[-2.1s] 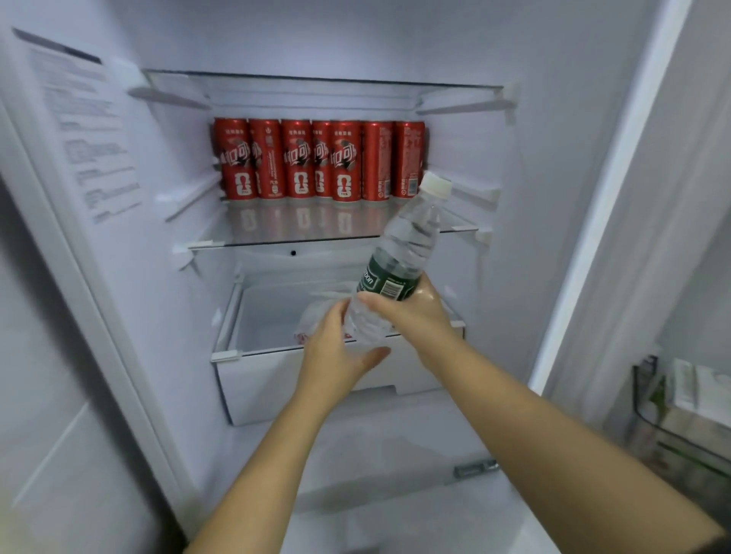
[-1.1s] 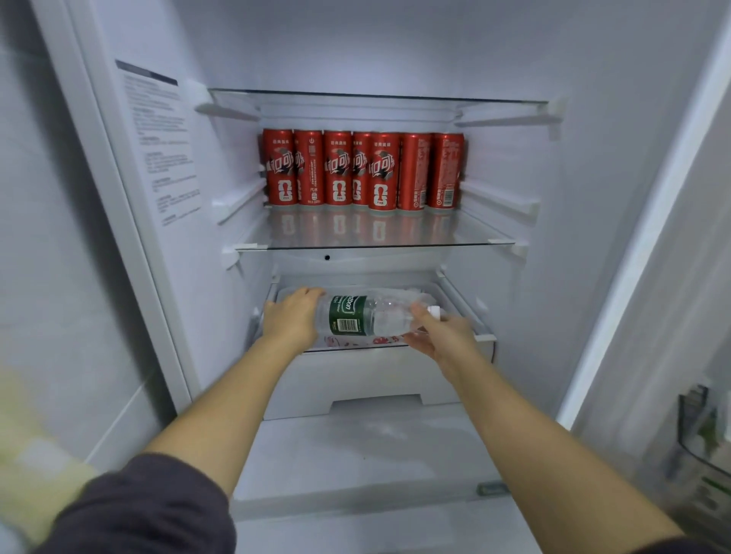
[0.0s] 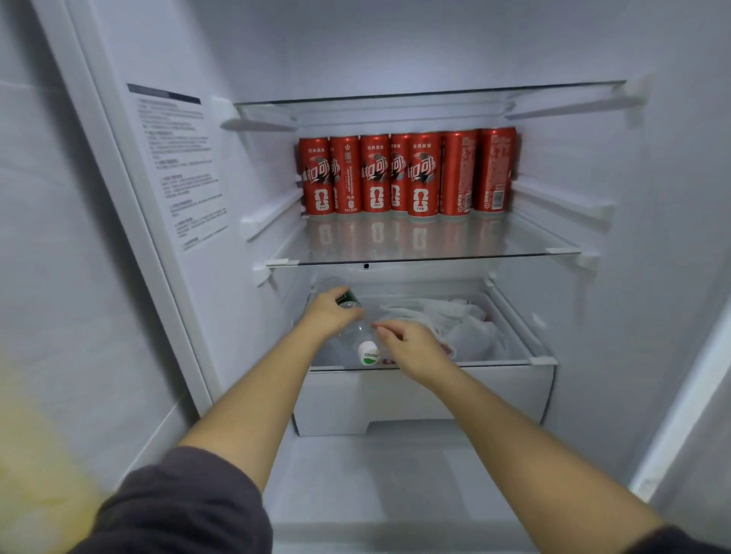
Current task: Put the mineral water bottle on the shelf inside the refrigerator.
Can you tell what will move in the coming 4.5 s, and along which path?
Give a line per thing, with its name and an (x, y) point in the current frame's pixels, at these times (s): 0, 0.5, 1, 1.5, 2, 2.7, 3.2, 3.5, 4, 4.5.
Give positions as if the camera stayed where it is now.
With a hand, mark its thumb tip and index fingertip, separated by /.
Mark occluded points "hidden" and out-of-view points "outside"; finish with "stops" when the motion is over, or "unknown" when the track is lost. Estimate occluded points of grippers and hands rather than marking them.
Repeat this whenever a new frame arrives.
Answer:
white-capped water bottle with green label: (355, 327) (333, 301) (324, 288) (321, 288) (318, 294) (320, 313) hidden hidden hidden hidden
left hand: (363, 308)/(351, 288) (343, 317)/(350, 309) (330, 307)/(338, 294) (327, 306)/(331, 289) (350, 307)/(342, 272) (465, 464)/(438, 404) outside unknown
right hand: (381, 328)/(370, 326) (411, 333)/(404, 326) (412, 333)/(404, 324) (412, 335)/(405, 326) (419, 338)/(417, 315) (497, 519)/(504, 459) outside unknown

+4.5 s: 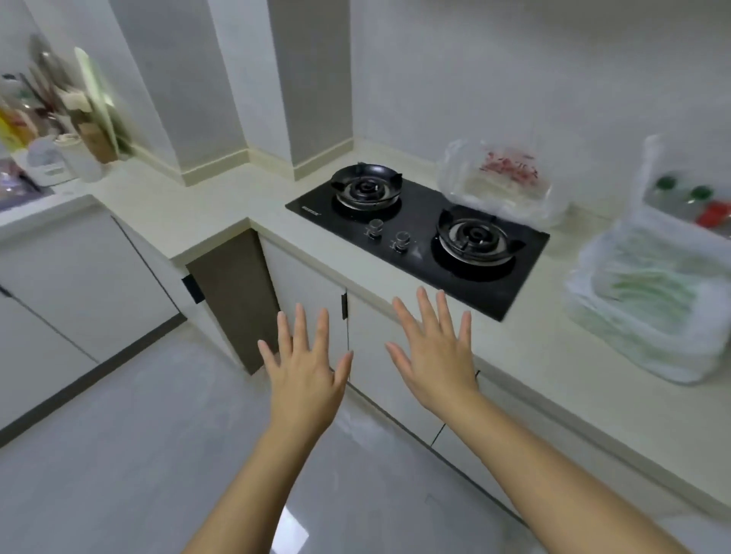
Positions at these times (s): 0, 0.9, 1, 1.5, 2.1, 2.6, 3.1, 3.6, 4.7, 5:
red-capped water bottle with red label: hidden (702, 236) (702, 236) (702, 236) (702, 236) (699, 238) outside (652, 209) (521, 290) (517, 290)
red-capped water bottle with red label: hidden outside outside outside outside (729, 251) outside (719, 187) (568, 286) (564, 288)
left hand: (349, 346)/(320, 304) (563, 282)/(530, 249) (576, 275)/(543, 247) (664, 213)/(647, 188) (726, 220)/(716, 205) (723, 228)/(709, 218) outside (668, 173)/(651, 167) (526, 268)/(514, 261) (525, 290)/(502, 263)
right hand: (390, 339)/(400, 293) (584, 284)/(601, 252) (597, 277)/(615, 245) (677, 231)/(708, 204) outside outside outside (704, 138)/(723, 148) (556, 265)/(571, 268) (555, 294)/(584, 264)

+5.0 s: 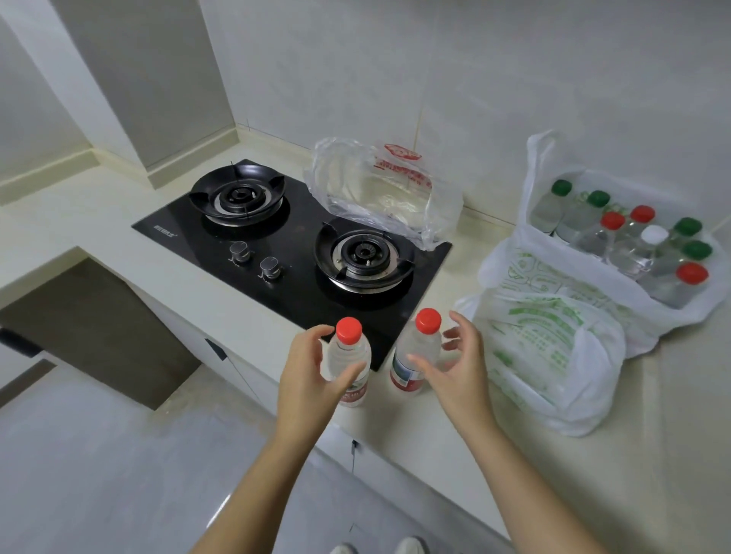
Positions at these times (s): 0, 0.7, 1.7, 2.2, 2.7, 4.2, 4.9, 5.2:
red-capped water bottle with red label: (351, 366) (348, 363) (115, 188) outside hidden hidden hidden hidden
red-capped water bottle with red label: (415, 354) (418, 352) (321, 160) outside hidden hidden hidden hidden
left hand: (364, 364)/(335, 327) (370, 385)/(346, 350) (208, 248)/(131, 190) outside unknown
right hand: (407, 359)/(445, 314) (391, 375)/(414, 351) (283, 232)/(325, 161) outside unknown

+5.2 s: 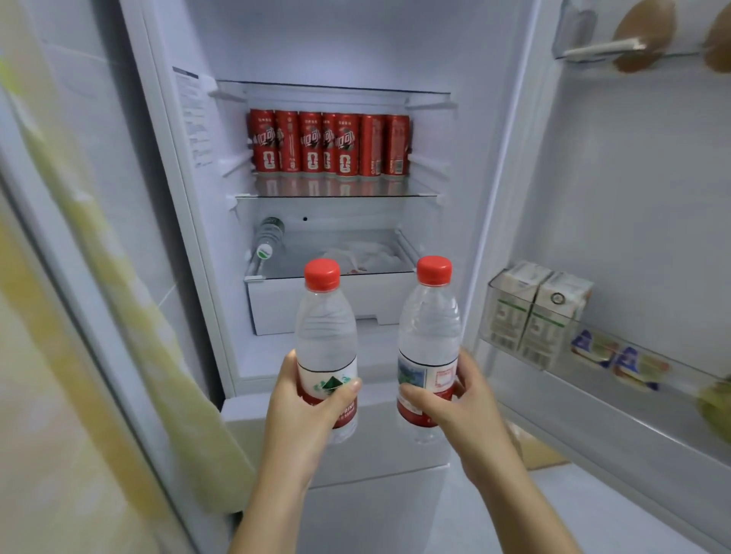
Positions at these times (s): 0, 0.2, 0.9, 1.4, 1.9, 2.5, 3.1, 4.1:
red-capped water bottle with red label: (327, 352) (312, 336) (297, 293) (296, 300) (296, 294) (294, 297) (294, 300) (276, 293)
red-capped water bottle with red label: (428, 347) (402, 331) (357, 288) (354, 295) (349, 288) (352, 275) (353, 235) (296, 229)
left hand: (358, 385)/(330, 358) (340, 366)/(314, 343) (316, 316)/(292, 298) (312, 321)/(290, 306) (311, 268)/(301, 259) (306, 264)/(300, 266) (306, 267)/(300, 268) (289, 269)/(284, 263)
right hand: (401, 395)/(423, 348) (379, 372)/(400, 330) (344, 319)/(358, 293) (341, 324)/(355, 302) (337, 265)/(350, 250) (355, 243)/(366, 251) (372, 221)/(375, 226) (287, 246)/(305, 230)

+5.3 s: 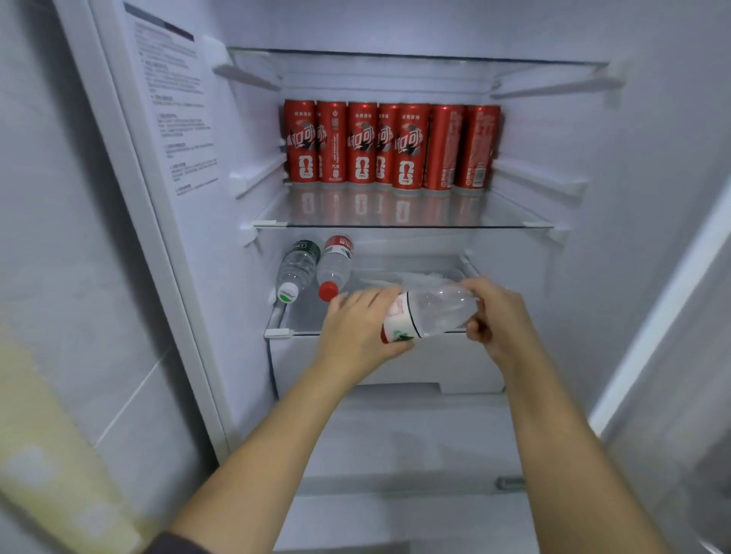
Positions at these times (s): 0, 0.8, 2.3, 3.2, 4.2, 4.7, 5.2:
red-capped water bottle with red label: (420, 313) (401, 269) (375, 263) hidden hidden hidden hidden
left hand: (409, 342)/(397, 288) (333, 298)/(325, 265) (370, 321)/(359, 283) outside unknown
right hand: (460, 291)/(461, 296) (431, 278)/(422, 275) (403, 320)/(417, 289) outside unknown

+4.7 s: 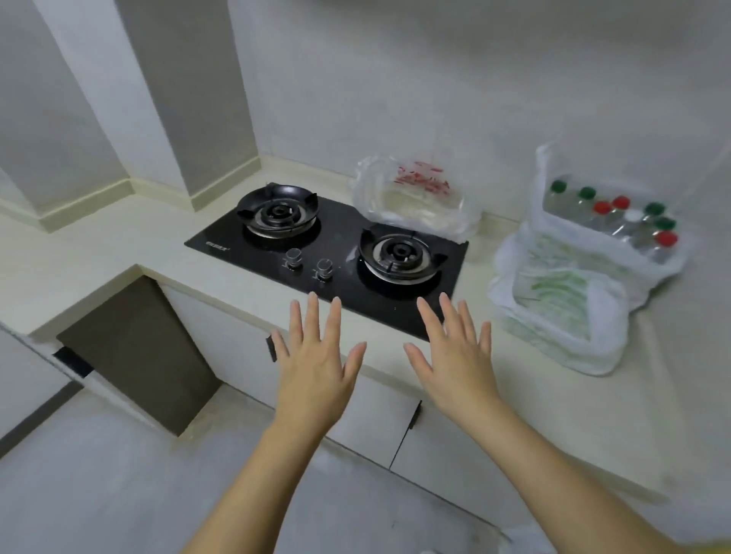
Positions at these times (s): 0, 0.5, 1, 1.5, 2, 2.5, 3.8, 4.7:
green-capped water bottle: (552, 202) (552, 202) (552, 202) (553, 211) (549, 213) (591, 166) (424, 319) (410, 328)
red-capped water bottle with red label: (594, 222) (594, 222) (594, 222) (585, 230) (581, 235) (621, 179) (485, 318) (479, 325)
left hand: (360, 337)/(332, 295) (493, 271)/(464, 244) (596, 202)/(579, 178) (568, 193)/(567, 183) (568, 191)/(558, 185) (612, 135)/(599, 132) (436, 292)/(432, 288) (431, 355)/(405, 317)
right hand: (408, 339)/(424, 293) (526, 269)/(539, 238) (608, 223)/(631, 201) (595, 203)/(604, 194) (591, 207)/(602, 203) (632, 146)/(637, 145) (485, 294)/(494, 290) (468, 352)/(489, 319)

